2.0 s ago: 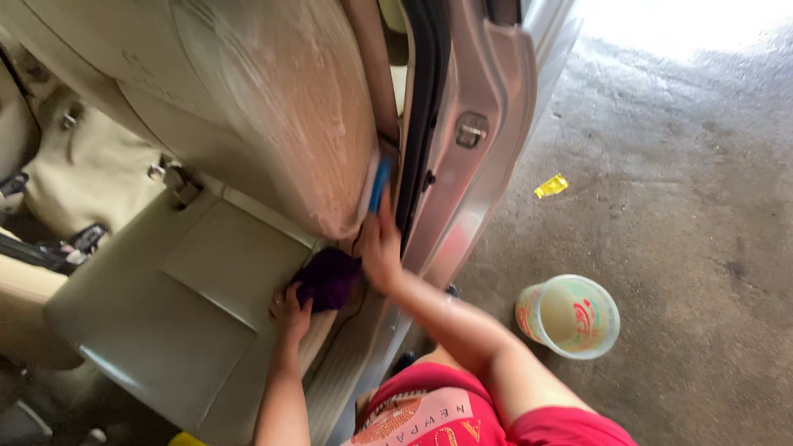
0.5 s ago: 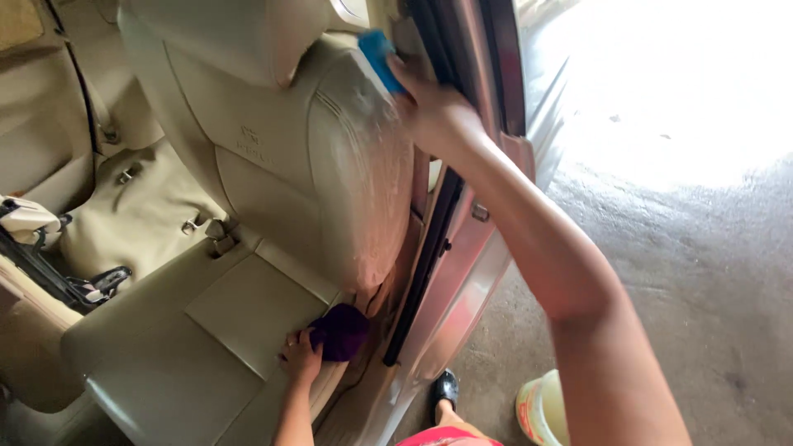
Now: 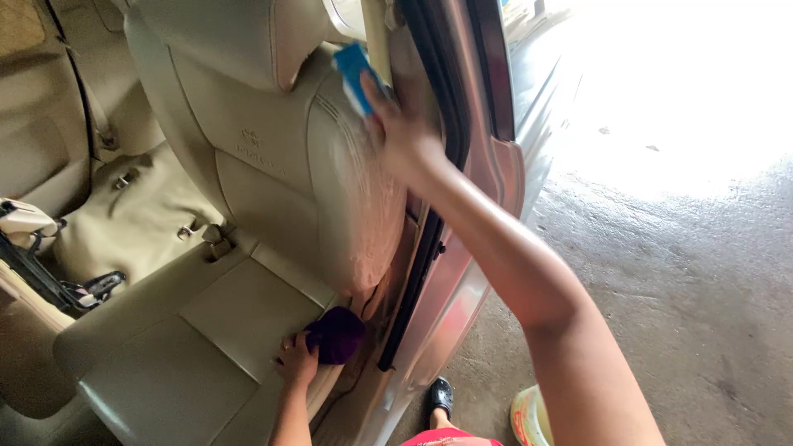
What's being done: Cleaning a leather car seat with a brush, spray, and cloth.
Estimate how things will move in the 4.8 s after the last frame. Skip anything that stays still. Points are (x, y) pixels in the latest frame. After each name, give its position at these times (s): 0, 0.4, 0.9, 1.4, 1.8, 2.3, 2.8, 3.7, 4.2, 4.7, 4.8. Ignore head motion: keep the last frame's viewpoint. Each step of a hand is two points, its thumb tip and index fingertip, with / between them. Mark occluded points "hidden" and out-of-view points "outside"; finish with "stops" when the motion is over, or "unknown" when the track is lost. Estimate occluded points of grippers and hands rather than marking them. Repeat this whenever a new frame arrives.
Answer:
blue scrub brush: (357, 81) (341, 105) (371, 158) (375, 202) (360, 255) (391, 213) (412, 218) (419, 228) (409, 260) (406, 289) (410, 276)
purple cloth: (336, 334) (337, 336) (335, 332) (309, 324) (303, 325) (301, 326) (311, 326) (306, 335) (307, 332) stops
left hand: (318, 342)/(304, 328) (322, 345)/(308, 331) (317, 313)/(304, 309) (298, 338)/(283, 329) (306, 358)/(291, 339) (305, 357)/(289, 339) (312, 360)/(298, 343) (310, 365)/(296, 348) (314, 367)/(303, 349) stops
right hand: (375, 123)/(374, 77) (363, 154)/(349, 108) (403, 211)/(382, 183) (404, 243)/(385, 220) (391, 273)/(374, 262) (397, 244)/(399, 227) (402, 251)/(417, 226) (419, 245)/(426, 222) (403, 268)/(419, 248) (403, 298)/(417, 283) (403, 296)/(416, 279)

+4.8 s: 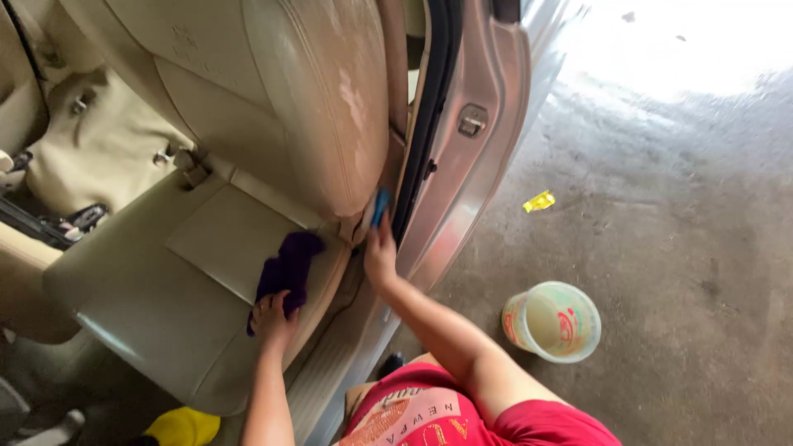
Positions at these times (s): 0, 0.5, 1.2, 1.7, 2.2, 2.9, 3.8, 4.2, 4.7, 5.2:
blue scrub brush: (378, 208) (383, 183) (390, 220) (375, 233) (376, 245) (352, 237) (352, 238) (349, 238) (329, 243) (361, 240)
purple cloth: (286, 271) (288, 271) (298, 273) (298, 276) (303, 269) (297, 272) (291, 285) (291, 283) (294, 282) (299, 273)
right hand: (371, 229)/(384, 211) (385, 212)/(395, 194) (386, 246)/(400, 225) (376, 255)/(372, 240) (383, 268)/(387, 244) (377, 260)/(354, 242) (365, 258)/(342, 241) (366, 260)/(343, 244) (342, 259)/(327, 246) (379, 261)/(361, 245)

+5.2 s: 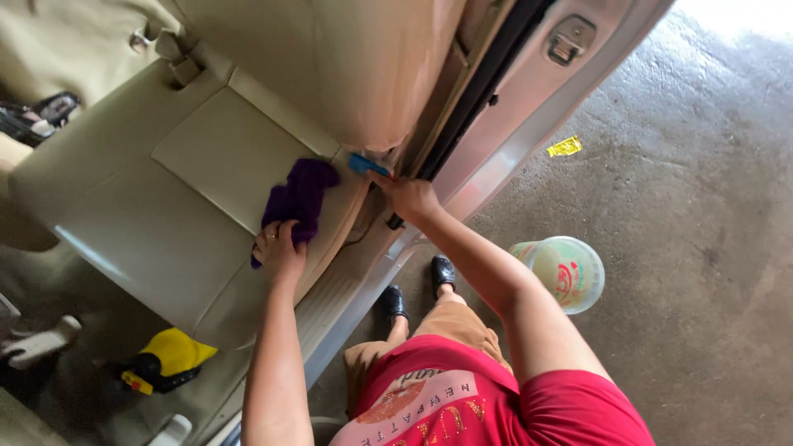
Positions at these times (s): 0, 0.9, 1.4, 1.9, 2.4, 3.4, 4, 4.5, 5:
blue scrub brush: (367, 166) (311, 168) stops
purple cloth: (297, 202) (370, 241) (393, 181) (386, 194) (392, 188) (366, 138) outside (380, 196) (349, 5)
left hand: (303, 245)/(294, 225) (342, 247)/(332, 231) (383, 212)/(382, 195) (370, 213)/(366, 201) (365, 219)/(359, 213) (287, 187)/(274, 173) (133, 69)/(88, 45) (298, 219)/(271, 194) (282, 243)/(275, 227)
right hand: (390, 191)/(370, 172) (419, 203)/(413, 199) (397, 156)/(420, 131) (394, 178)/(416, 157) (392, 170)/(388, 155) (343, 162)/(367, 103) (212, 28)/(237, 31) (344, 198)/(330, 164) outside

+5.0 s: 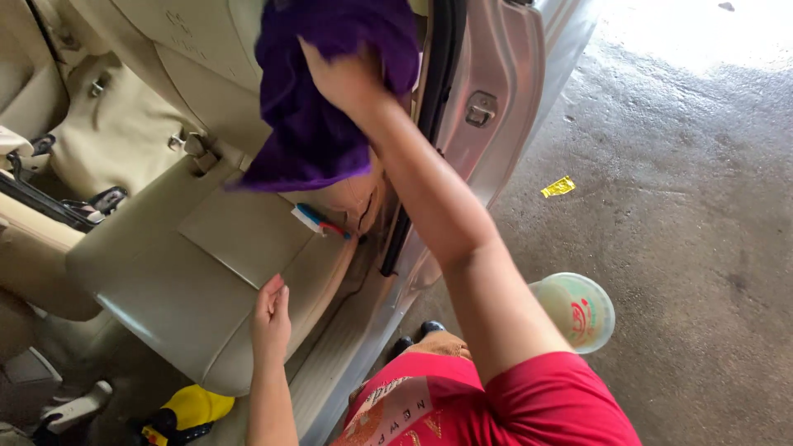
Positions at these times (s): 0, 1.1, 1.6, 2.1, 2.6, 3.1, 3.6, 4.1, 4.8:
blue scrub brush: (313, 219) (315, 216) (330, 264) (258, 75) (245, 56) (280, 29) (308, 56) (346, 130) (312, 54)
purple cloth: (325, 105) (270, 325) (232, 321) (290, 229) (279, 190) (283, 188) (283, 181) (290, 189) (286, 190)
left hand: (281, 288)/(278, 275) (243, 332)/(242, 322) (215, 332)/(218, 314) (332, 202)/(274, 205) (324, 176)/(277, 160) (317, 175)/(271, 162) (312, 174)/(269, 164) (309, 170)/(269, 163) (311, 177)/(270, 166)
right hand: (304, 48)/(312, 40) (323, 245)/(324, 219) (349, 276)/(340, 248) (288, 127)/(264, 81) (279, 95)/(254, 39) (301, 75)/(297, 19) (327, 90)/(331, 30) (364, 154)/(364, 114) (334, 106)/(336, 60)

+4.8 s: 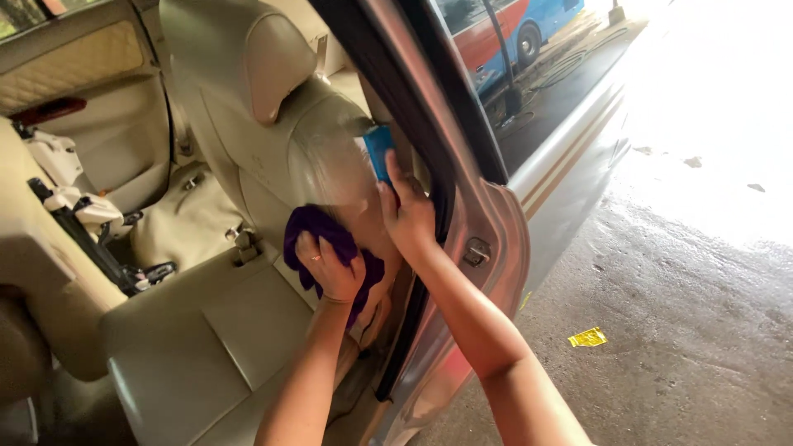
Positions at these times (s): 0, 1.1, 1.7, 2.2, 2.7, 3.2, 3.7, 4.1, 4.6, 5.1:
blue scrub brush: (377, 154) (316, 123) (336, 229) (309, 148) (316, 120) (308, 150) (336, 179) (357, 251) (358, 269) (367, 274)
purple cloth: (328, 254) (315, 265) (290, 354) stops
left hand: (353, 247)/(322, 232) (337, 247)/(318, 224) (349, 266)/(328, 241) (309, 170)/(283, 134) (320, 147)/(311, 104) (308, 167)/(293, 128) (349, 214)/(341, 173) (357, 262)/(358, 233) (358, 278)/(363, 254) (353, 283)/(372, 265)
right hand: (384, 195)/(392, 162) (341, 164)/(332, 123) (358, 257)/(365, 237) (360, 281)/(375, 253) (353, 290)/(370, 259) (350, 294)/(367, 261) (353, 287)/(373, 256) (379, 286)/(396, 257) (411, 303)/(422, 272) (408, 297)/(414, 272)

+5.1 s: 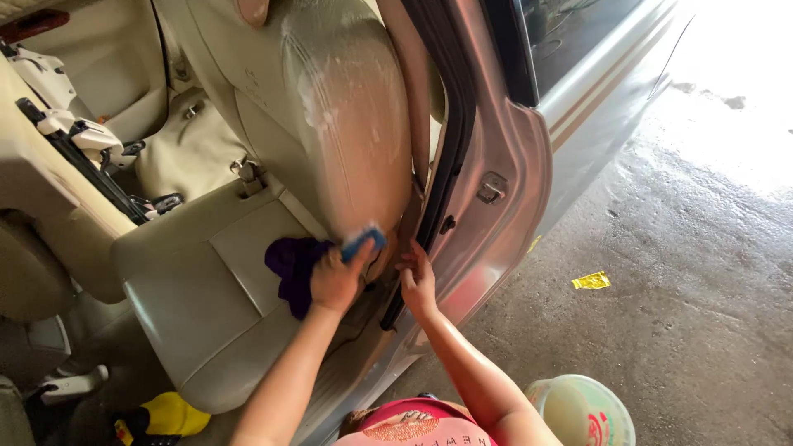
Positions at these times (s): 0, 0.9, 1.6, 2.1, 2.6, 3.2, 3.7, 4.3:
blue scrub brush: (362, 244) (376, 252) (402, 142) (410, 205) (401, 248) (384, 270) (380, 286) (369, 129)
left hand: (348, 254)/(366, 234) (350, 260)/(328, 234) (347, 259)/(331, 238) (347, 250)/(332, 230) (347, 243)/(330, 226) (335, 255)/(332, 226) (339, 268)/(333, 234) (343, 277)/(305, 245)
right hand: (407, 266)/(412, 241) (384, 270)/(394, 240) (394, 179)/(412, 154) (402, 223)/(422, 202) (394, 259)/(412, 238) (381, 284)/(391, 261) (381, 298)/(386, 275) (370, 174)/(384, 141)

